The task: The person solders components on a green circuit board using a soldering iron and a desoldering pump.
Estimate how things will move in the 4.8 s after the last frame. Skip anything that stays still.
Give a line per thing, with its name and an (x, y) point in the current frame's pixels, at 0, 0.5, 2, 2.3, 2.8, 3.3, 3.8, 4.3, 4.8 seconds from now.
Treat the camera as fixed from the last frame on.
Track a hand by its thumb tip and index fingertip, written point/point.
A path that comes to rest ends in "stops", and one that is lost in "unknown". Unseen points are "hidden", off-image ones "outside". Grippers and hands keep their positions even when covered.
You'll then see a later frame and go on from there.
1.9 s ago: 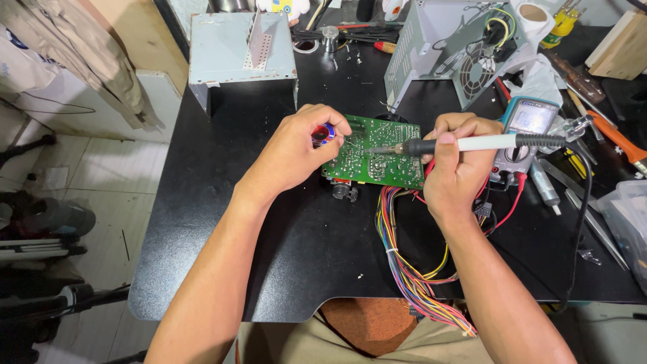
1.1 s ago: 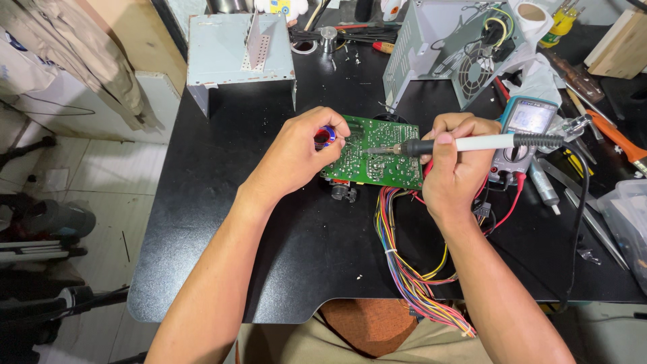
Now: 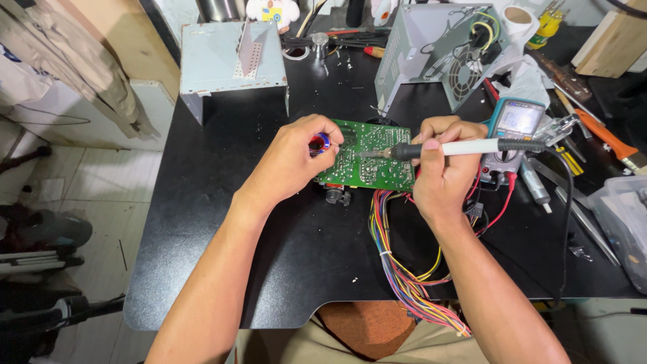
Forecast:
white and black soldering iron: (451, 148) (451, 147) (456, 147) (464, 146) (456, 148) (454, 149) stops
right hand: (430, 137)/(442, 144) (430, 138)/(444, 140) (436, 136)/(453, 138) (442, 136)/(456, 138) (438, 137)/(447, 143) stops

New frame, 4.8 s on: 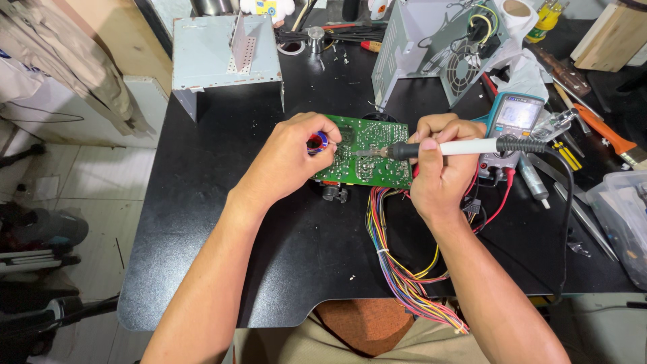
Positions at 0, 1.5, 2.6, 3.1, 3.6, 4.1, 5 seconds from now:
white and black soldering iron: (449, 148) (461, 143) (464, 140) (456, 136) (478, 117) (483, 112) (473, 134)
small blue and red solder spool: (317, 142) (306, 127) (305, 129) (299, 126) (301, 138) stops
left hand: (334, 149)/(333, 139) (323, 126)/(328, 122) (321, 127)/(325, 124) (314, 120)/(316, 115) (327, 148)/(329, 135) stops
right hand: (426, 140)/(440, 138) (444, 133)/(459, 137) (446, 135)/(462, 133) (439, 126)/(451, 129) (484, 107)/(486, 108) (495, 103)/(481, 97) (463, 126)/(467, 122)

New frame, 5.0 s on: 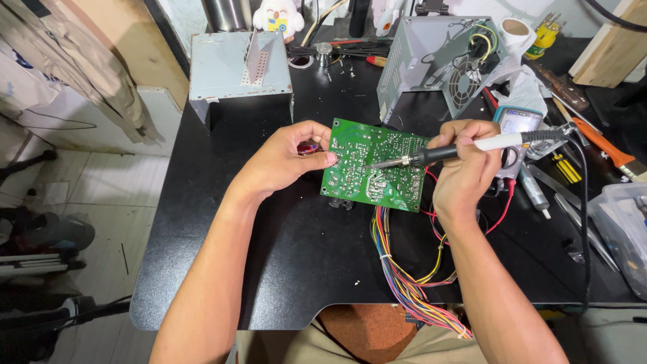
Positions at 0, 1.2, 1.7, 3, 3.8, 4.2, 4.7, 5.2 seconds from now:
white and black soldering iron: (473, 146) (475, 149) (476, 144) (462, 147) (460, 148) (459, 149) stops
left hand: (336, 161)/(336, 148) (332, 161)/(330, 152) (330, 159)/(328, 153) (326, 146)/(328, 131) (321, 146)/(323, 132) (332, 156)/(331, 142) (334, 157)/(332, 145) (335, 157)/(334, 147)
right hand: (463, 138)/(468, 134) (460, 142)/(470, 137) (470, 130)/(478, 132) (444, 131)/(459, 136) (443, 131)/(458, 137) (442, 132)/(458, 138) (446, 134)/(459, 146) (441, 135)/(455, 143)

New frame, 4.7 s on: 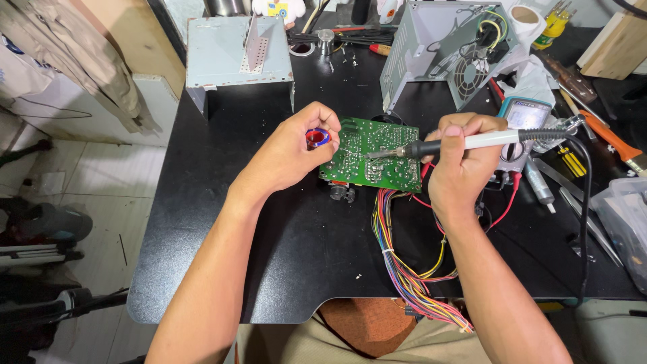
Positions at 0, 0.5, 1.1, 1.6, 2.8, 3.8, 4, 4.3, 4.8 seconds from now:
white and black soldering iron: (469, 142) (465, 144) (462, 146) (463, 146) (460, 150) (466, 146) (465, 146) (463, 145) (484, 142)
left hand: (337, 148)/(335, 135) (338, 148)/(336, 137) (337, 151)/(336, 139) (338, 151)/(337, 139) (338, 152)/(338, 140) (338, 149)/(337, 137) (337, 148)/(336, 137) (331, 133)/(330, 121) (336, 144)/(327, 141)
right hand: (453, 124)/(467, 137) (448, 125)/(462, 134) (444, 127)/(456, 141) (444, 128)/(456, 143) (440, 131)/(450, 145) (448, 127)/(458, 142) (447, 126)/(456, 142) (444, 128)/(458, 137) (477, 125)/(484, 138)

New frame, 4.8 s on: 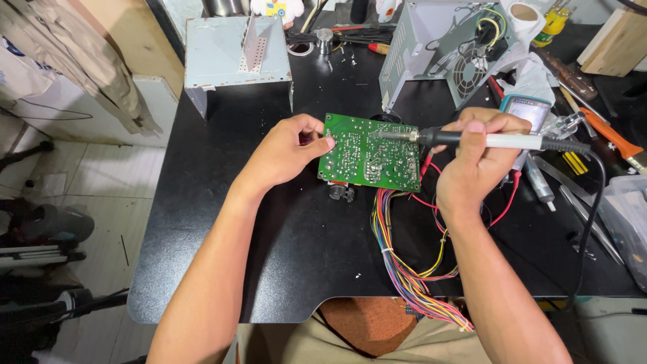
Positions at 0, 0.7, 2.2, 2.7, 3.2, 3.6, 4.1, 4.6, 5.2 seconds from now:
white and black soldering iron: (480, 140) (489, 146) (480, 136) (472, 138) (470, 140) (469, 141) stops
small blue and red solder spool: (306, 136) (311, 137) (326, 137) (331, 141) (338, 145) (338, 145) (339, 145) (307, 126) (325, 131)
left hand: (333, 143)/(324, 140) (343, 147)/(336, 135) (343, 144)/(344, 126) (347, 148)/(346, 130) (354, 151)/(350, 134) (353, 152)/(350, 135) (354, 151)/(351, 134) (319, 128)/(322, 119) (336, 138)/(343, 129)
right hand: (474, 123)/(481, 136) (475, 132)/(488, 134) (466, 115)/(481, 124) (455, 120)/(474, 123) (453, 120)/(470, 127) (451, 121)/(469, 127) (442, 122)/(449, 136) (438, 127)/(442, 139) (451, 124)/(463, 131)

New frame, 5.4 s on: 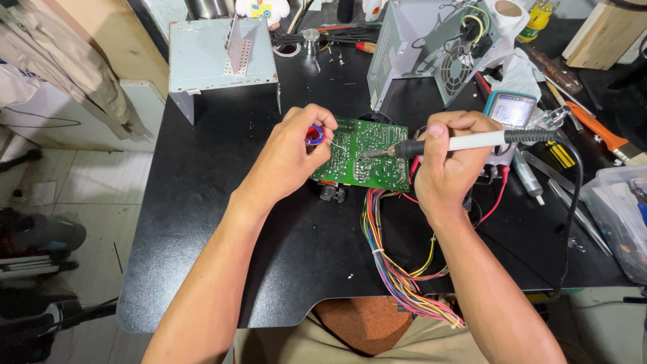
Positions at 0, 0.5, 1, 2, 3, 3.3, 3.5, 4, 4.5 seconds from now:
white and black soldering iron: (456, 144) (451, 150) (447, 155) (446, 156) (450, 153) stops
small blue and red solder spool: (313, 135) (322, 140) (325, 142) (326, 143) (313, 138) (318, 143) stops
left hand: (328, 147)/(331, 127) (334, 149)/(334, 134) (338, 151)/(334, 134) (340, 151)/(335, 137) (327, 148)/(332, 131) (334, 152)/(336, 137) stops
right hand: (434, 123)/(437, 133) (428, 129)/(450, 129) (423, 133)/(445, 136) (423, 138)/(445, 133) (429, 133)/(438, 139) (429, 134)/(445, 134) (430, 133)/(445, 132) (431, 134)/(436, 138) (433, 136)/(451, 136)

